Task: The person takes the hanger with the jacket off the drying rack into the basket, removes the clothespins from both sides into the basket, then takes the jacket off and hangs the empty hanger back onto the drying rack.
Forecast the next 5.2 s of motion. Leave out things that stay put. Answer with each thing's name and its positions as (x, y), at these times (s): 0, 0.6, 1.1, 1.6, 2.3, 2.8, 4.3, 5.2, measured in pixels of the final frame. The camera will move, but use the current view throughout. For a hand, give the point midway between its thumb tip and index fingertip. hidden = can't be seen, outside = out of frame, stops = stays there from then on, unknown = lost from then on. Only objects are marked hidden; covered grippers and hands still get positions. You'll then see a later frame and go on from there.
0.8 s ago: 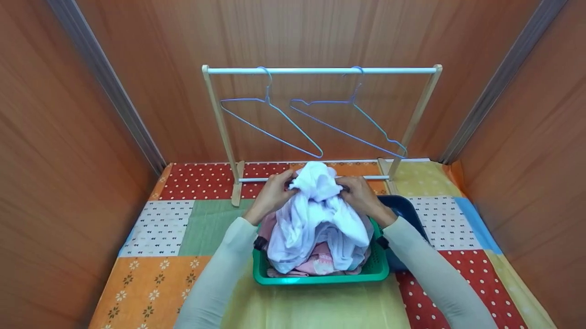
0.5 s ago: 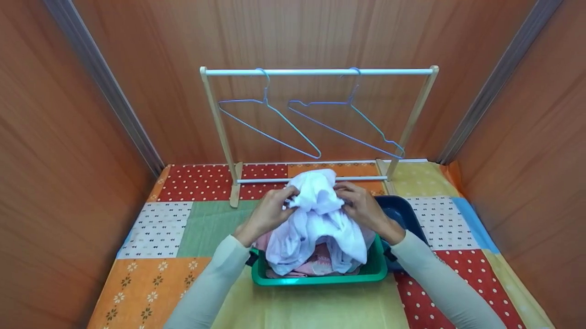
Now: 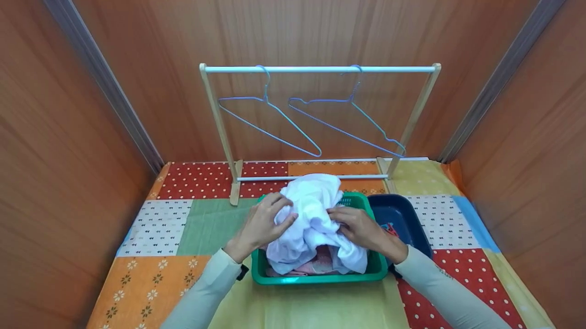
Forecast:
white jacket: (314, 222) (312, 221) (312, 226) (311, 227) (312, 227) (313, 226) (315, 231) (316, 237)
left hand: (295, 214) (306, 245) (308, 262) (309, 267) unknown
right hand: (325, 220) (325, 247) (323, 260) unknown

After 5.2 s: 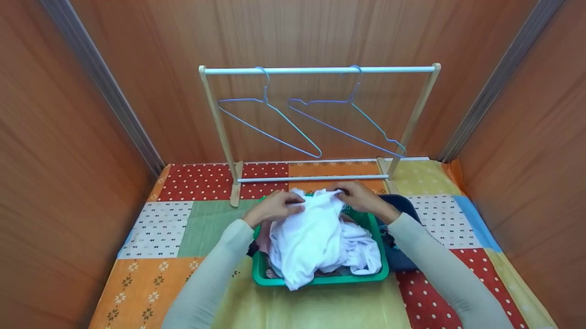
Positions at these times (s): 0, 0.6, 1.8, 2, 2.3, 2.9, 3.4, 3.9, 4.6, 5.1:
left hand: (301, 207) (299, 237) (299, 250) (299, 250) (296, 243) (285, 198) (292, 198) (300, 195) (303, 249) unknown
right hand: (327, 195) (325, 227) (316, 252) (318, 251) (321, 242) (319, 205) (318, 202) (318, 195) (321, 241) unknown

